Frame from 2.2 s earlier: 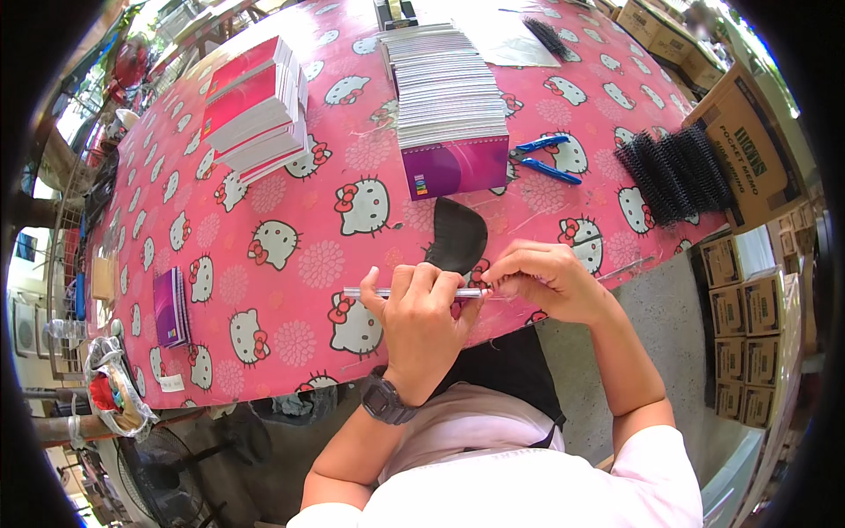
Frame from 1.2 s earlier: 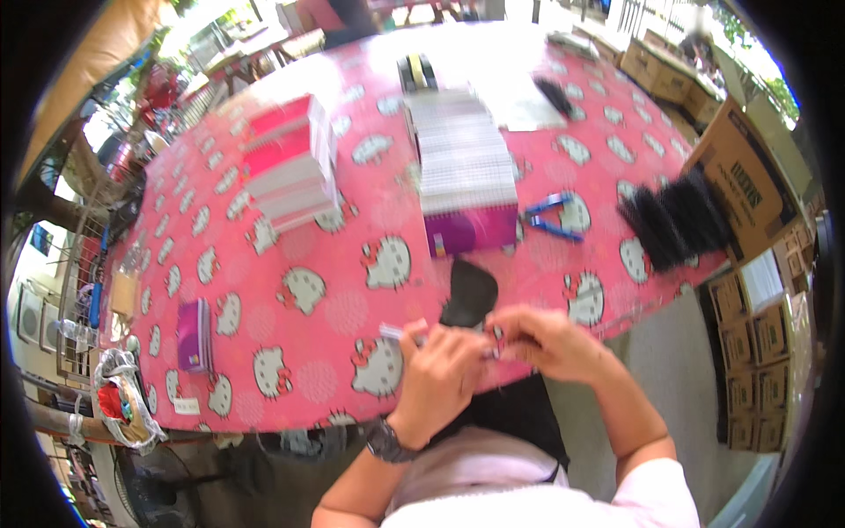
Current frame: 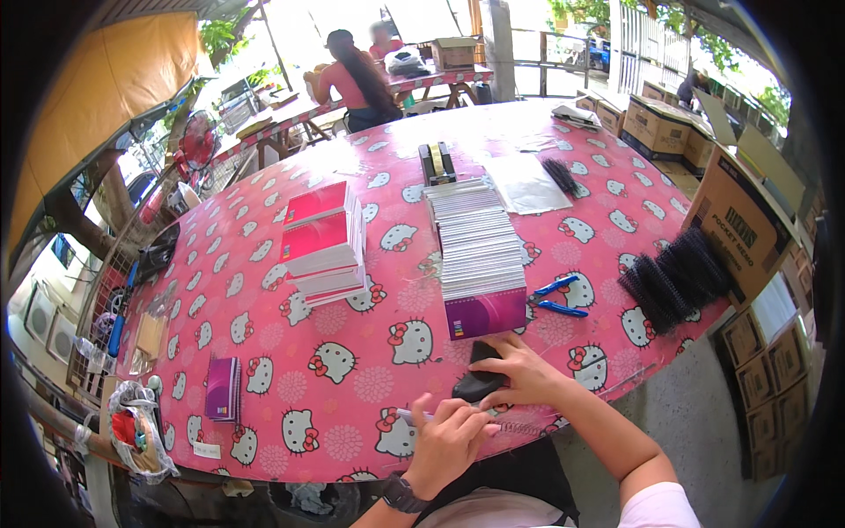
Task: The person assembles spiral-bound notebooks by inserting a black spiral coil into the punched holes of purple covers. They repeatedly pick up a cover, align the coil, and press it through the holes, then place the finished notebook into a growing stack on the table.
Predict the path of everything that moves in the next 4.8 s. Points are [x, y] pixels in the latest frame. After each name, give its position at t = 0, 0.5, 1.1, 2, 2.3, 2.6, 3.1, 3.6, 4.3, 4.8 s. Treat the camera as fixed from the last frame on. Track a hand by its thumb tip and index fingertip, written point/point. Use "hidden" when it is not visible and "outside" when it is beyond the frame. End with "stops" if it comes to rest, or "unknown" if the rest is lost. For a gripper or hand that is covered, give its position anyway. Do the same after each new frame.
black rubber pad: [482, 375] [512, 423] [492, 394] [460, 398] [478, 378] [477, 373] [478, 381] stops
purple notebook: [446, 421] [444, 423] [454, 422] [454, 413] [455, 406] [430, 414] [398, 438] [408, 429] [410, 433] [379, 432]
black spiral coil: [518, 428] [539, 435] [496, 436] [491, 426] [481, 404] [433, 409] [401, 432] [411, 426] [412, 429] [386, 418]
left hand: [496, 432]/[488, 413] [466, 430]/[454, 417] [460, 426]/[438, 380] [421, 413]/[419, 391] [420, 411]/[421, 393] [392, 417]/[387, 400] [373, 434]/[369, 420] [389, 424]/[383, 410] [395, 432]/[387, 422] [343, 408]/[346, 412]
right hand: [486, 402]/[473, 365] [533, 441]/[502, 422] [494, 413]/[488, 387] [472, 415]/[458, 391] [487, 396]/[480, 357] [485, 399]/[486, 384] [423, 439]/[418, 410] [409, 430]/[401, 413] [391, 436]/[404, 417] [406, 453]/[402, 377]

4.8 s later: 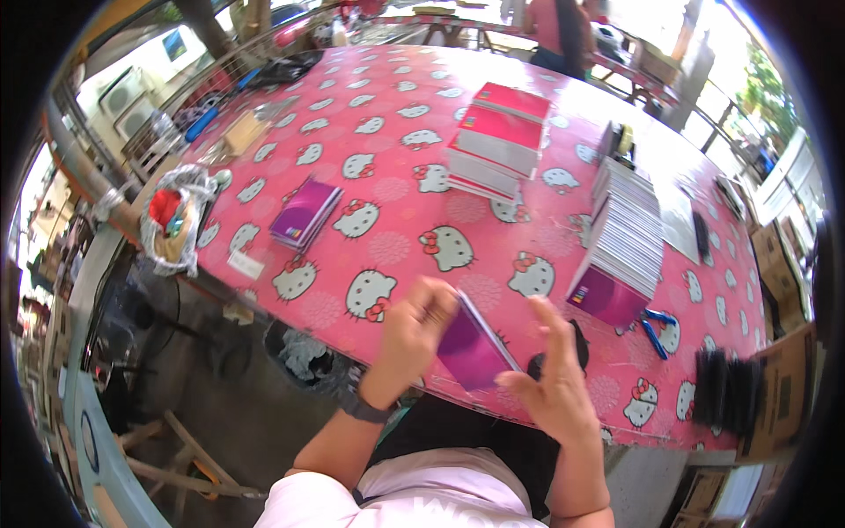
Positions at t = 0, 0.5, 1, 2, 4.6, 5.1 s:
black rubber pad: [565, 351] [544, 346] [537, 338] [512, 274] stops
purple notebook: [473, 343] [302, 212] [307, 209] [298, 220] [299, 210] [299, 210]
black spiral coil: [490, 333] [316, 218] [318, 214] [314, 227] [314, 216] [314, 216]
left hand: [455, 298]/[450, 304] [312, 155]/[307, 159] [320, 228]/[291, 177] [277, 256]/[273, 195] unknown
right hand: [492, 378]/[537, 304] [520, 374]/[551, 315] [521, 356]/[538, 307] [333, 220]/[324, 192] unknown

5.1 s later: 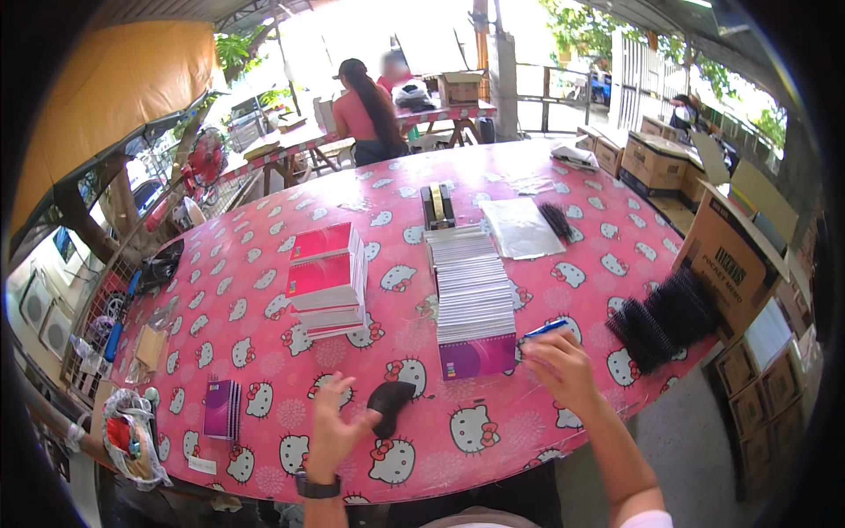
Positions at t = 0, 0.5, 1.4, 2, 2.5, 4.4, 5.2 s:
black rubber pad: [388, 404] [388, 404] [388, 404] [388, 404] [388, 404] [506, 385] [510, 396]
purple notebook: [478, 358] [469, 371] [447, 422] [427, 425] [426, 422] [431, 433] [425, 430]
black spiral coil: hidden hidden [633, 323] [630, 320] [503, 400] [500, 430] [499, 440]
left hand: [367, 416]/[345, 380] [430, 396]/[407, 354] [456, 430]/[477, 413] [443, 427]/[453, 410] [446, 420]/[449, 407] [470, 444]/[468, 429] [464, 445]/[459, 433]
right hand: [527, 367]/[528, 350] [492, 377]/[492, 367] [618, 337]/[625, 329] [624, 318]/[625, 304] [488, 412]/[482, 398] [532, 373]/[517, 362] [504, 421]/[513, 391]

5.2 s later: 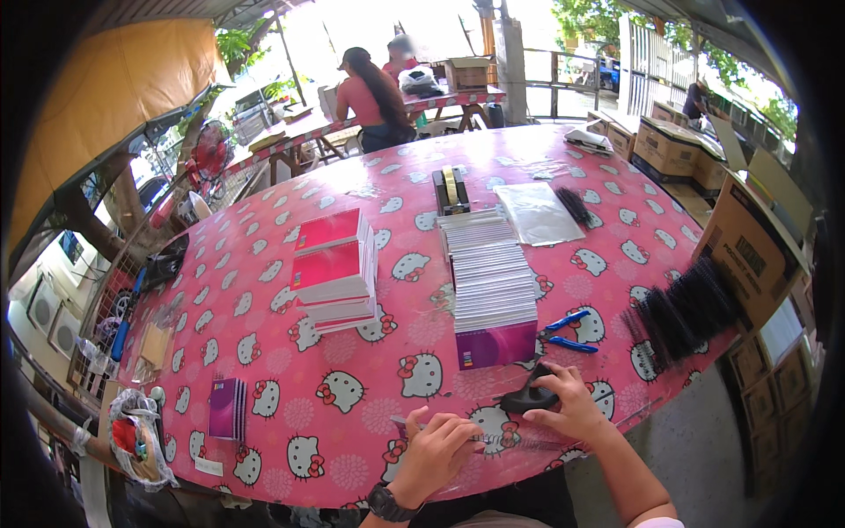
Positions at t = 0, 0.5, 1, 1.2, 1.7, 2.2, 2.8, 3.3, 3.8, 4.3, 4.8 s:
black rubber pad: [531, 393] [494, 440] [466, 434] [470, 423] [454, 417] [475, 399] [472, 383] [472, 383] [467, 401] [443, 414] [445, 408]
purple notebook: [441, 430] [439, 439] [442, 436] [435, 430] [455, 430] [455, 433] [437, 427] [416, 433] [204, 396] [225, 407] [222, 407]
black spiral coil: [520, 442] [518, 454] [492, 450] [467, 439] [474, 433] [458, 425] [443, 414] [415, 418] [224, 397] [240, 406] [234, 409]
left hand: [483, 447]/[477, 434] [462, 450]/[455, 426] [463, 447]/[428, 392] [424, 431]/[385, 391] [408, 430]/[409, 413] [412, 426]/[413, 411] [424, 422]/[420, 409] [410, 425]/[402, 411] [184, 419]/[184, 415] [211, 428]/[202, 420] [384, 400]/[360, 378]
right hand: [525, 420]/[533, 388] [495, 438]/[483, 429] [480, 431]/[470, 421] [476, 428]/[464, 416] [461, 416]/[455, 407] [465, 413]/[463, 381] [422, 425]/[430, 406] [408, 430]/[409, 413] [475, 421]/[474, 377] [449, 435]/[448, 391] [510, 338]/[511, 324]

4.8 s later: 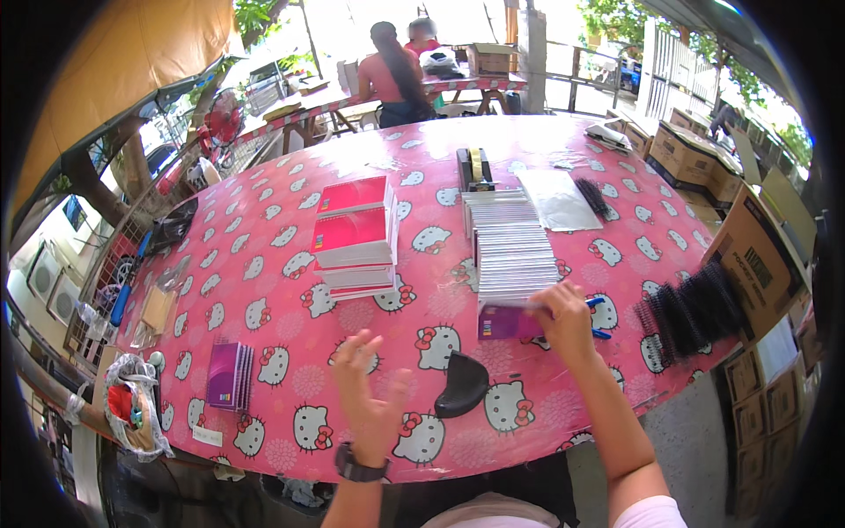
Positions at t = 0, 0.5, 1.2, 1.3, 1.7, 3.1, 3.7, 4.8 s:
black rubber pad: [463, 384] [463, 384] [463, 384] [463, 384] [463, 384] [463, 384] [456, 386] [524, 409]
purple notebook: [512, 319] [472, 416] [455, 428] [457, 425] [458, 424] [454, 429] [458, 432] [459, 435]
black spiral coil: hidden [668, 321] [651, 322] [653, 320] [551, 397] [532, 419] [543, 434] [526, 445]
left hand: [404, 370]/[381, 345] [459, 423]/[452, 404] [465, 436]/[484, 420] [468, 433]/[486, 417] [472, 429]/[485, 417] [498, 432]/[494, 419] [502, 447]/[496, 426] [476, 447]/[474, 431]
right hand: [530, 316]/[533, 302] [504, 423]/[504, 411] [645, 314]/[649, 310] [648, 314]/[647, 308] [530, 411]/[521, 401] [518, 424]/[497, 400] [464, 410]/[447, 375] [522, 447]/[507, 421]

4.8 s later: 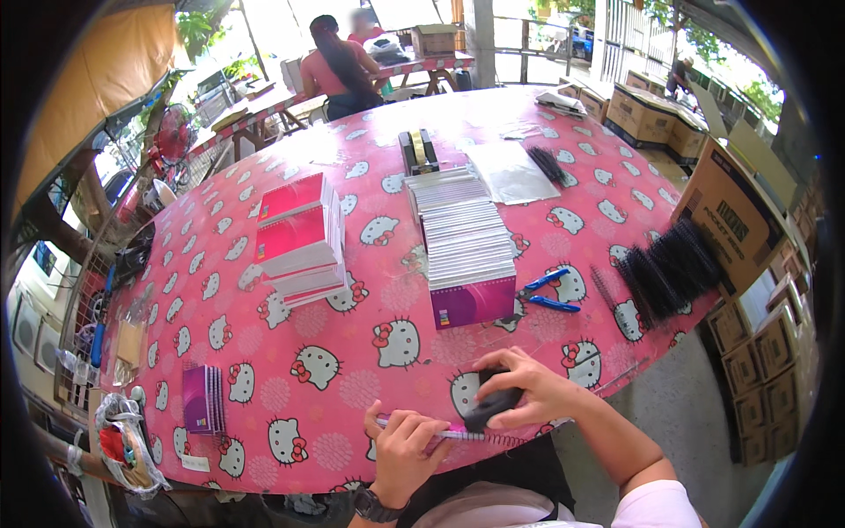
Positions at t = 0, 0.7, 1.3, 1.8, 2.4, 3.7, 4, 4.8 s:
black rubber pad: [492, 399] [472, 393] [455, 397] [443, 392] [449, 369] [431, 381] [446, 366] [446, 366]
purple notebook: [430, 430] [434, 425] [432, 422] [432, 416] [438, 407] [338, 423] [192, 407] [195, 400]
black spiral coil: [496, 440] [490, 432] [484, 430] [465, 424] [440, 397] [347, 396] [211, 400] [208, 398]
left hand: [450, 441]/[445, 426] [452, 436]/[425, 390] [403, 427]/[394, 402] [387, 414]/[382, 397] [401, 408]/[397, 392] [296, 402]/[301, 395] [160, 365]/[161, 365] [361, 377]/[300, 343]
right hand: [496, 439]/[476, 412] [473, 431]/[454, 406] [458, 424]/[435, 394] [444, 416]/[420, 386] [439, 405]/[427, 359] [406, 412]/[401, 357] [477, 407]/[464, 378] [488, 303]/[489, 290]

